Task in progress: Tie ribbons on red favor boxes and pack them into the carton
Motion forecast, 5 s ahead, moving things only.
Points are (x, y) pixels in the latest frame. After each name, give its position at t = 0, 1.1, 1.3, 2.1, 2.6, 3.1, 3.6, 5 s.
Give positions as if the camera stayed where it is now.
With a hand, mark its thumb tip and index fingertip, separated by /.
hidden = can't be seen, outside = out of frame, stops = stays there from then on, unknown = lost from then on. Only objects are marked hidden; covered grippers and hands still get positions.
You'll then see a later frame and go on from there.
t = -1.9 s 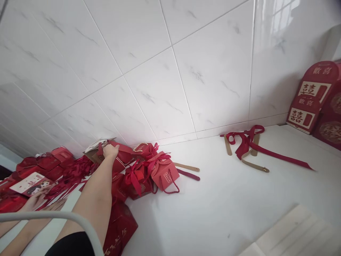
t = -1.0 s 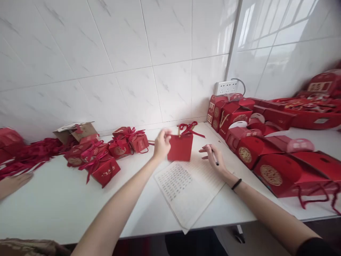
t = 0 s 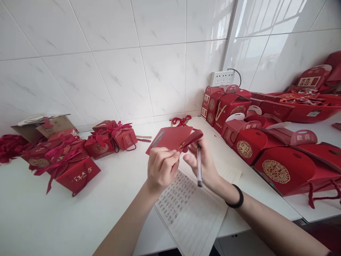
flat red gift pouch with window and strap: (173, 140) (173, 172) (172, 173) (177, 174) stops
clear pen with black grip: (199, 164) (198, 171) stops
left hand: (178, 155)/(181, 159) (170, 154)/(169, 157) (171, 152)/(182, 147) (173, 154)/(181, 142) (172, 154)/(184, 143) (171, 154)/(183, 142) (170, 153)/(181, 142) (170, 155)/(180, 144)
right hand: (184, 154)/(189, 138) (178, 158)/(179, 155) (180, 158)/(181, 151) (183, 152)/(183, 149) (183, 154)/(182, 150) stops

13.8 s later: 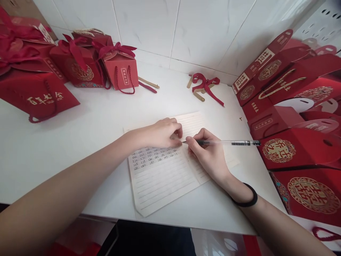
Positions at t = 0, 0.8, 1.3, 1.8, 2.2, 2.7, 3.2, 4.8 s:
clear pen with black grip: (221, 143) (214, 142) (215, 142) (221, 140) (255, 129) (225, 133) (223, 138) hidden
tapered red favor box with gold lettering and bow: (37, 91) (37, 91) (37, 91) (37, 91) (37, 91) (37, 91) (58, 99) hidden
left hand: (180, 142)/(179, 141) (182, 147)/(180, 140) (182, 148)/(180, 140) (182, 148)/(179, 140) (163, 108)/(165, 108) outside (52, 101)/outside unknown
right hand: (188, 136)/(197, 145) (187, 144)/(198, 151) (188, 144)/(200, 151) (191, 139)/(203, 147) (232, 110)/(223, 118) (213, 118)/(206, 129) (214, 124)/(209, 134) unknown

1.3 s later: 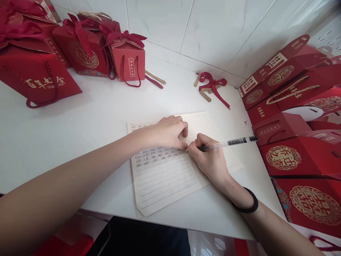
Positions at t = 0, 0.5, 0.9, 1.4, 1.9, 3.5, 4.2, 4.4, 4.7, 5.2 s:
clear pen with black grip: (222, 144) (229, 142) (263, 134) (231, 135) (229, 141) hidden hidden hidden hidden (250, 164)
tapered red favor box with gold lettering and bow: (37, 75) (37, 75) (37, 75) (37, 75) (59, 84) hidden hidden outside outside hidden
left hand: (187, 147)/(184, 139) (186, 147)/(184, 139) (171, 104)/(172, 104) outside (52, 86)/outside unknown
right hand: (194, 144)/(205, 152) (198, 139)/(209, 148) (243, 113)/(230, 120) (222, 120)/(212, 130) (222, 126)/(214, 135) unknown

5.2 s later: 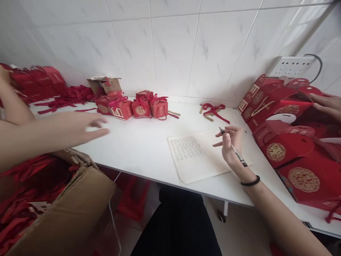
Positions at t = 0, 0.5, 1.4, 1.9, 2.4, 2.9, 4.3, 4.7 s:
clear pen with black grip: (233, 146) (235, 141) (213, 147) (209, 154) (210, 152) (213, 152) (231, 136) (228, 136)
left hand: (117, 134)/(115, 128) (194, 141)/(195, 137) (192, 147)/(196, 140) (192, 147)/(197, 138) (192, 148)/(197, 139) (192, 149)/(197, 138) (177, 123)/(179, 117) (145, 109)/(134, 100)
right hand: (225, 132)/(225, 129) (215, 134)/(217, 135) (191, 147)/(199, 152) (186, 155)/(193, 160) (188, 154)/(195, 159) (189, 154)/(196, 158) (214, 128)/(215, 133) (213, 129)/(213, 133)

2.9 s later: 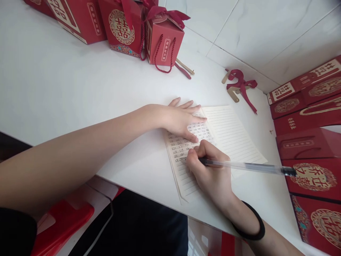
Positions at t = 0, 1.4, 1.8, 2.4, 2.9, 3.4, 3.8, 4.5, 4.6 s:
clear pen with black grip: (240, 165) (265, 137) (257, 135) (255, 134) (233, 182) (211, 186) (199, 204) outside outside
red favor box with round gold emblem and bow: (124, 26) (124, 26) (116, 10) (122, 33) (127, 145) (128, 159) (130, 159) (127, 163) (126, 163)
left hand: (194, 139)/(205, 121) (185, 84)/(193, 73) (124, 22)/outside (120, 27)/outside (68, 192)/(107, 85) (65, 156)/(95, 110) (113, 164)/(117, 164) (124, 158)/(123, 156) (122, 159)/(121, 156)
right hand: (191, 152)/(203, 165) (245, 116)/(238, 123) (242, 117)/(232, 122) (243, 117)/(231, 122) (231, 147)/(207, 136) unknown

